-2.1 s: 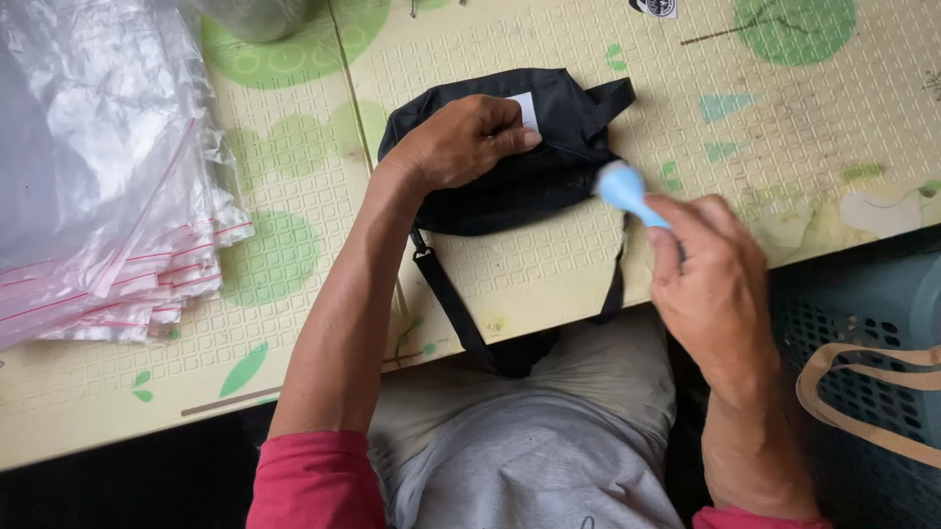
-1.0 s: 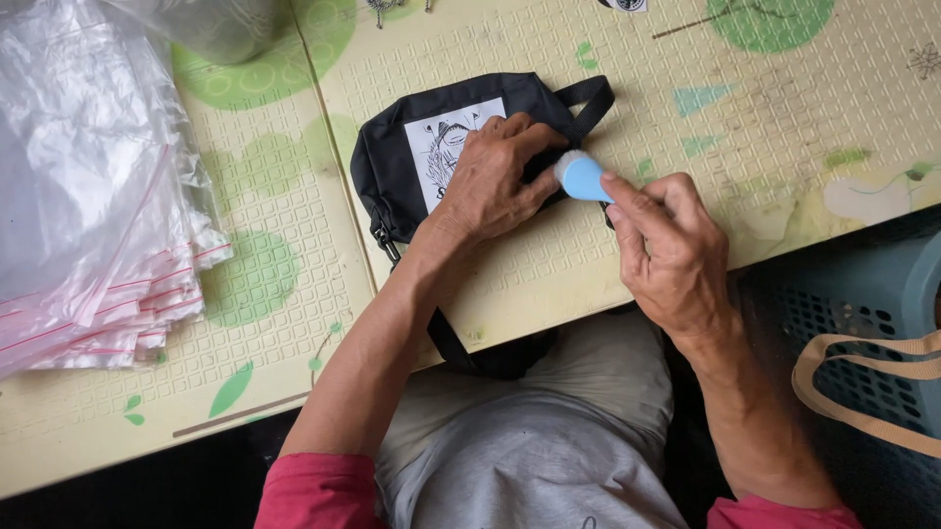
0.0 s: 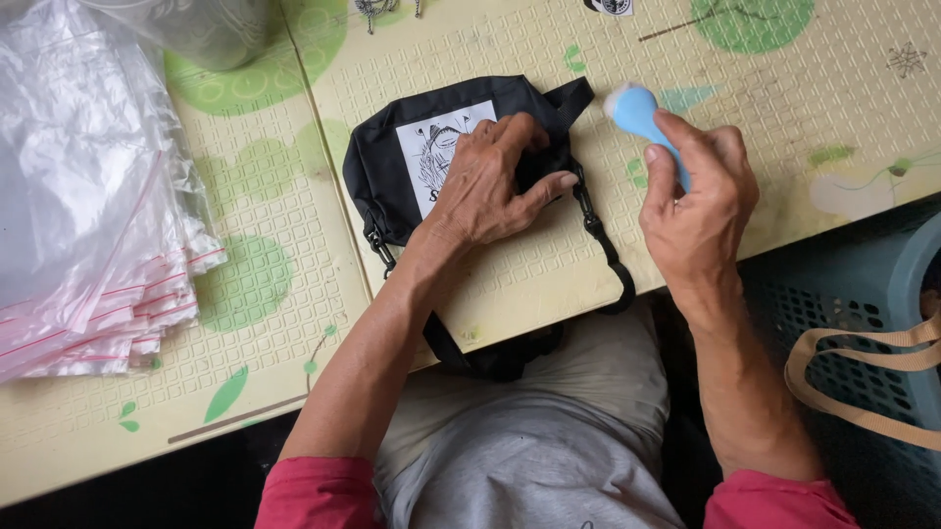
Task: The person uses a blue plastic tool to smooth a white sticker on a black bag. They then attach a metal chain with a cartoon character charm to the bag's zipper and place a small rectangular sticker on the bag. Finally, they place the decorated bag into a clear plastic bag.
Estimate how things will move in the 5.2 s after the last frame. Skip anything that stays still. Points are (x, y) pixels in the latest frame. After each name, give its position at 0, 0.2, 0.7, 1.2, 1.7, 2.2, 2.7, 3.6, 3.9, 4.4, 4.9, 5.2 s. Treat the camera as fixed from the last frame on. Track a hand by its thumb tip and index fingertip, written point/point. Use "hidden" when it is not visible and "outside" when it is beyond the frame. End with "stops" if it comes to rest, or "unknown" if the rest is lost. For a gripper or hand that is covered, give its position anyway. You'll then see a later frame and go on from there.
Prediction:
light blue plastic brush: (648, 126) (638, 141) (584, 136) (562, 142) (563, 132) (549, 119) (637, 105) (643, 61) (636, 90) (641, 105) (628, 122) (646, 105)
left hand: (567, 179)/(544, 145) (570, 127)/(523, 131) (524, 128)/(521, 113) (522, 132)/(522, 118) (521, 134)/(515, 114) (523, 123)/(508, 98) (516, 113)/(517, 103) (568, 178)/(552, 121) (568, 179)/(560, 134) (568, 178)/(568, 135) (569, 180)/(569, 132) (570, 180)/(565, 141)
right hand: (660, 144)/(659, 114) (647, 158)/(649, 127) (599, 157)/(593, 132) (579, 165)/(564, 150) (583, 141)/(573, 119) (561, 142)/(549, 107) (611, 141)/(631, 124) (642, 73)/(649, 80) (655, 108)/(671, 78) (629, 128)/(669, 96) (653, 112)/(668, 115) (659, 104)/(675, 106)

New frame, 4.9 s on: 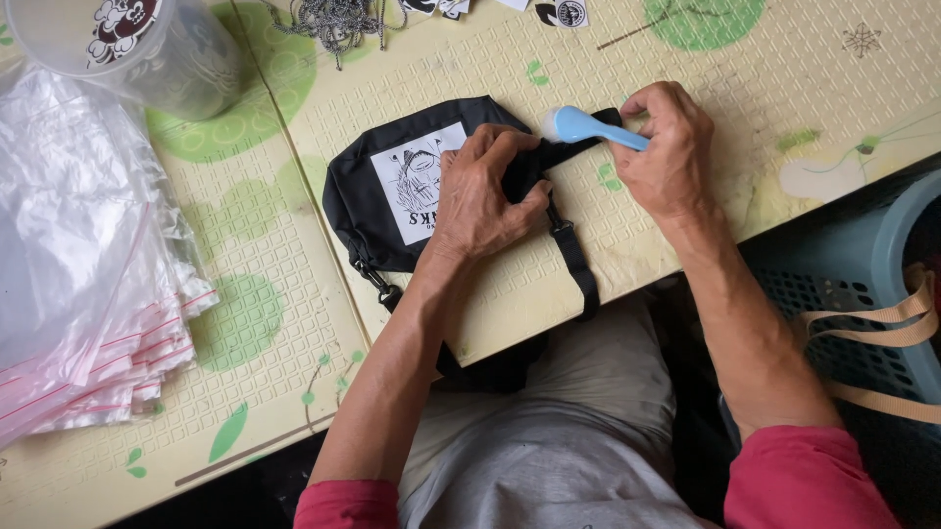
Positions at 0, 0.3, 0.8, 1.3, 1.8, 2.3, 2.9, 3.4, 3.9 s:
light blue plastic brush: (594, 129) (610, 112) (637, 91) (600, 129) (592, 135) (571, 133) (611, 147) (557, 150) (607, 121)
left hand: (540, 192)/(535, 145) (540, 192)/(532, 155) (542, 188)/(546, 161) (547, 189)/(543, 167) (544, 189)/(541, 170) (539, 192)/(543, 164) (539, 192)/(537, 153) (547, 193)/(534, 166) (543, 196)/(547, 147)
right hand: (617, 118)/(630, 119) (622, 109)/(637, 110) (617, 107)/(656, 93) (614, 158)/(604, 144) (611, 167)/(600, 152) (598, 158)/(584, 132) (638, 168)/(626, 140) (578, 168)/(563, 148) (633, 151)/(611, 142)

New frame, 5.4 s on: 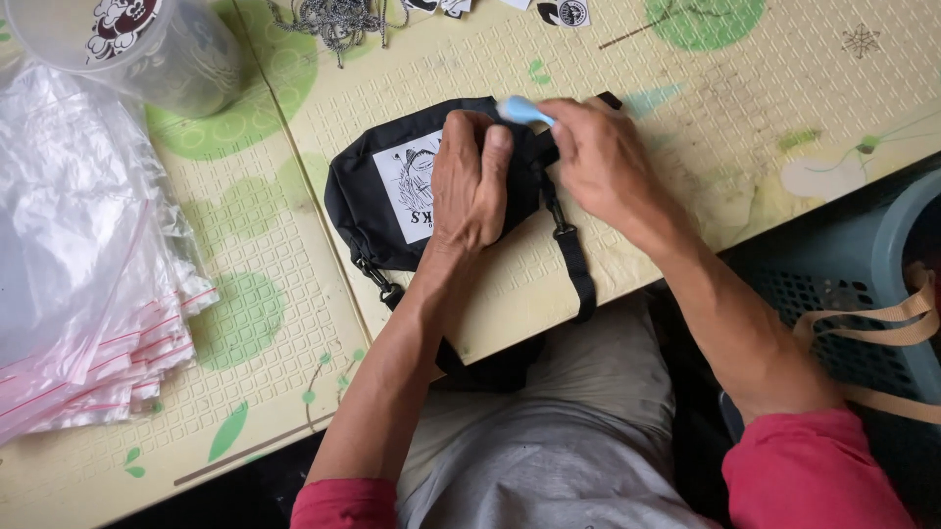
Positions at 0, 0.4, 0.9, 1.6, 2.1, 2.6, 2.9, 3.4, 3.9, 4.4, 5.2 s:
black pouch bag with white label and straps: (434, 179) (432, 187) (429, 195) (432, 175) (432, 184) (430, 189) (427, 187) (420, 196) stops
light blue plastic brush: (529, 113) (566, 212) (402, 384) (643, 168) stops
left hand: (497, 131)/(493, 139) (447, 98)/(507, 132) (436, 92)/(497, 136) (440, 244)/(442, 239) (428, 209)/(429, 217) (424, 214)/(422, 220) (404, 178)/(427, 205) (374, 165)/(414, 209) (366, 160)/(410, 205) (366, 159)/(411, 208) (376, 174)/(421, 211)
right hand: (562, 130)/(539, 104) (600, 238)/(578, 206) (407, 394)/(388, 378) (640, 189)/(647, 167) (601, 226)/(603, 213) (381, 269)/(384, 270) (363, 266)/(386, 255) (365, 250)/(352, 249) (340, 245)/(352, 255) (362, 252)/(349, 261) (425, 276)/(434, 278)

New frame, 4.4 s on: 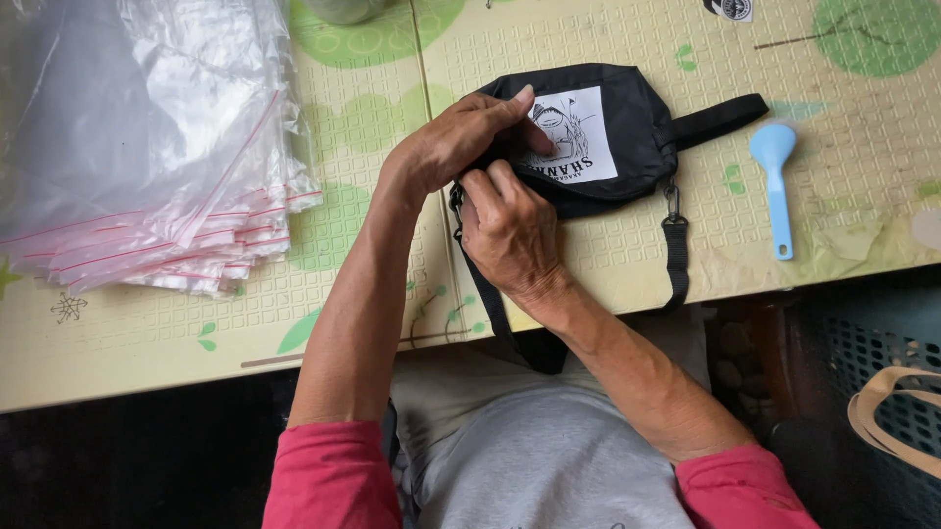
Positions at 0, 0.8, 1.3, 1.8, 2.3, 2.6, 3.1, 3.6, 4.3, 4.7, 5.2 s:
black pouch bag with white label and straps: (566, 141) (565, 142) (563, 142) (564, 139) (564, 139) (566, 126) (560, 128) (558, 124) (561, 123) stops
left hand: (534, 91)/(550, 155) (539, 109)/(555, 161) (571, 201)/(551, 171) (576, 190)/(574, 185) (574, 187)/(564, 186) (569, 171)/(569, 174) (598, 189)/(586, 136) (570, 149)/(565, 132) (568, 156)/(562, 123) stops
right hand: (485, 189)/(472, 193) (533, 229)/(547, 231) (561, 237)/(580, 231) (659, 247)/(673, 235) (603, 192)/(615, 182) (642, 165)/(634, 122) (648, 154)/(638, 129) (634, 154)/(629, 119) (632, 149)/(658, 98) (643, 202)/(657, 179) (633, 250)/(607, 240)

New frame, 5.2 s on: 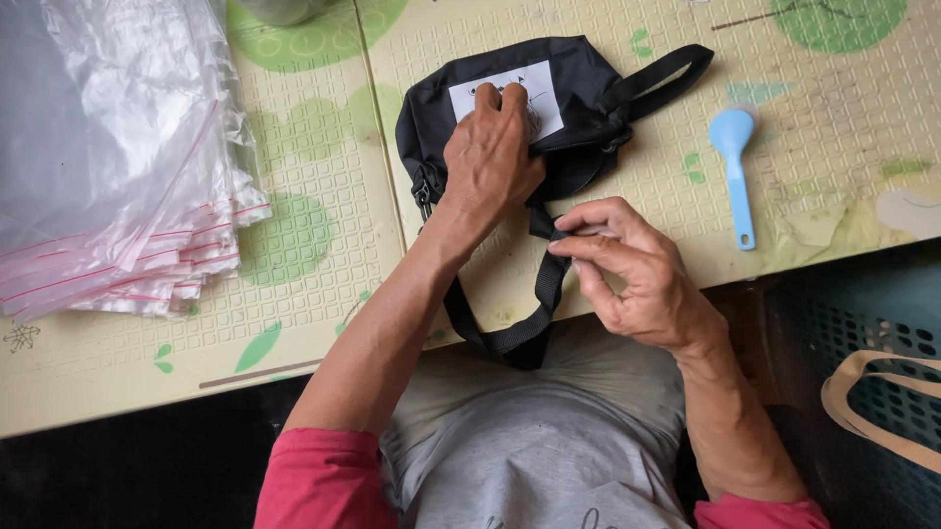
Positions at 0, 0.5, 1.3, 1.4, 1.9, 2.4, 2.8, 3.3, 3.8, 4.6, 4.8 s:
left hand: (525, 155)/(513, 116) (523, 150)/(510, 126) (525, 154)/(511, 132) (511, 157)/(511, 134) (515, 165)/(518, 139) (523, 166)/(516, 132) (524, 174)/(525, 134) (541, 172)/(526, 131) (589, 169)/(525, 131) (570, 169)/(519, 143) (555, 191)/(518, 146)
right hand: (580, 255)/(552, 247) (569, 162)/(593, 174) (568, 153)/(569, 92) (576, 145)/(570, 90) (559, 121)/(590, 84) (595, 138)/(600, 86) (620, 148)/(611, 80) (620, 141)/(642, 81) (601, 202)/(606, 198) (605, 207)/(592, 178) (587, 218)/(599, 204)

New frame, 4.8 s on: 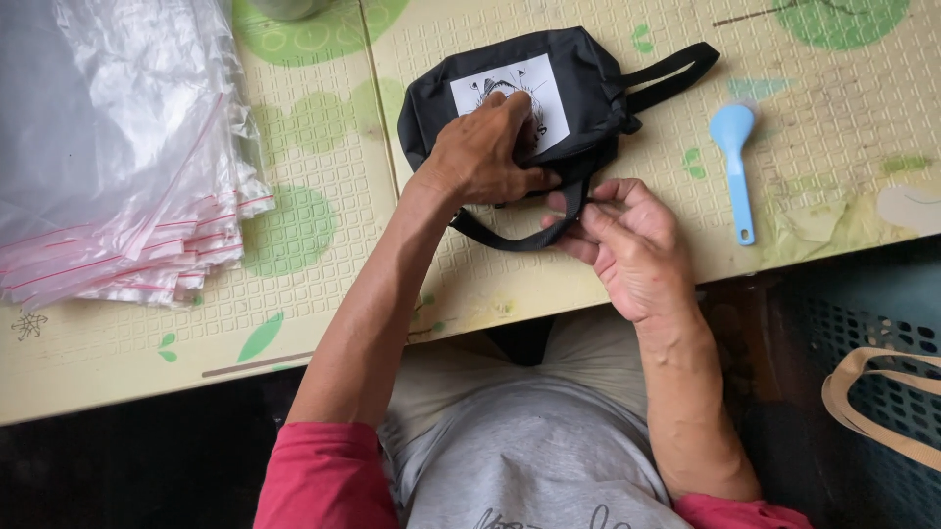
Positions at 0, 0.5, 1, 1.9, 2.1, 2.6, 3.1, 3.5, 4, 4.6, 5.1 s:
black pouch bag with white label and straps: (510, 112) (511, 116) (517, 118) (518, 115) (518, 114) (515, 109) (516, 107) (514, 98) (517, 94) (521, 92) (501, 100)
left hand: (556, 184)/(520, 139) (582, 251)/(568, 216) (567, 204)/(561, 186) (563, 200)/(567, 161) (564, 208)/(567, 180) (578, 203)/(568, 203) (559, 168)/(570, 171) (594, 176)/(572, 157) (572, 152)/(565, 158) (570, 147)/(564, 150) (577, 148)/(577, 138)
right hand: (588, 210)/(600, 197) (592, 209)/(592, 194) (584, 189)/(610, 184) (614, 152)/(594, 159) (615, 154)/(595, 170) (622, 131)/(615, 143) (601, 130)/(586, 129) (603, 119)/(588, 133) (593, 124)/(606, 100) (616, 119)/(603, 68) (628, 119)/(610, 85)

